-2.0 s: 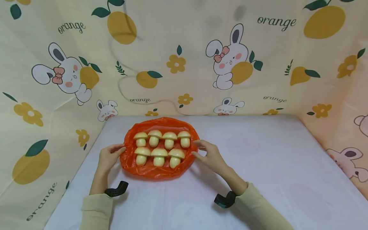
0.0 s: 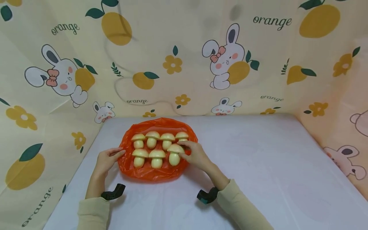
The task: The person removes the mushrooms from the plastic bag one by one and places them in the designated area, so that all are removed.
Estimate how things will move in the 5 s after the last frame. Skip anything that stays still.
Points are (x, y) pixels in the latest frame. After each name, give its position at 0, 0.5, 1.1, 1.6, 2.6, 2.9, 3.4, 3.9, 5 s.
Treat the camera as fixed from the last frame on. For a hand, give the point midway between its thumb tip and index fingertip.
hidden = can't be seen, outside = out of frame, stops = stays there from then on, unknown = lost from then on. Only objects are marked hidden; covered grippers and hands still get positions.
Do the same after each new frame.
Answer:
pale yellow toy mushroom: (175, 154) (185, 148) (198, 139) (206, 136) (210, 137) stops
right hand: (181, 149) (191, 142) (204, 134) (212, 131) (216, 132) (215, 132) (215, 133) (217, 131) (213, 128)

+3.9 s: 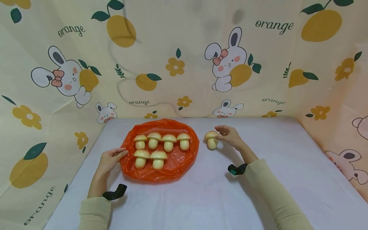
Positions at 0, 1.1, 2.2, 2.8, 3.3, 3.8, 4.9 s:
right hand: (219, 133) (214, 129) (192, 144) (176, 152) (167, 153) (162, 153) (162, 155)

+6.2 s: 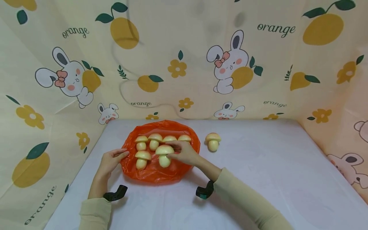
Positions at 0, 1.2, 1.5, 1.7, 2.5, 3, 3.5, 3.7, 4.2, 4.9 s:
pale yellow toy mushroom: (164, 155) (180, 155) (185, 155) (189, 155) (202, 155) (209, 154) (216, 152) (220, 151) (226, 148) (230, 142)
right hand: (169, 150) (185, 148) (190, 149) (194, 149) (207, 149) (214, 148) (222, 147) (225, 146) (230, 143) (235, 137)

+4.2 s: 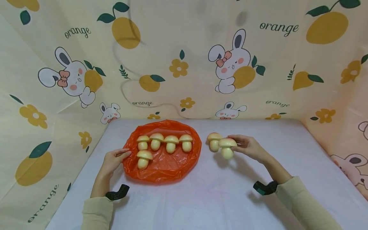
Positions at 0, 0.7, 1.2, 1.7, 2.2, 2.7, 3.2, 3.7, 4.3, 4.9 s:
pale yellow toy mushroom: (227, 148) (231, 142) stops
right hand: (232, 143) (237, 137) (237, 136) (237, 136) (236, 136) (236, 137) (238, 135) (243, 131) (233, 133) (208, 141)

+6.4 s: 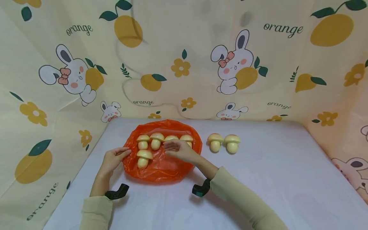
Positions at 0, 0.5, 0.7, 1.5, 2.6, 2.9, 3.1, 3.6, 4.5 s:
pale yellow toy mushroom: (144, 158) (144, 158) (144, 158) (143, 158) (145, 158) (147, 158) (149, 157) (153, 157) (160, 156)
right hand: (168, 148) (158, 152) (155, 151) (150, 154) (151, 154) (154, 153) (155, 153) (159, 153) (167, 151)

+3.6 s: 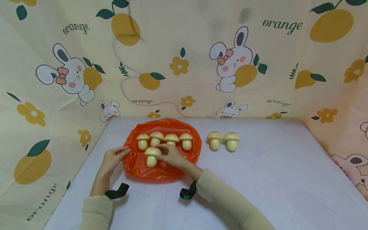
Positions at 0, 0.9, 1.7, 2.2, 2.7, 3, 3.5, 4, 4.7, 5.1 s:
pale yellow toy mushroom: (152, 156) (160, 155) (166, 158) (172, 157) (180, 156) (183, 158) (190, 157) (198, 157) (212, 152) (217, 151)
right hand: (159, 152) (167, 150) (174, 153) (180, 152) (187, 151) (190, 152) (197, 152) (205, 152) (218, 147) (223, 146)

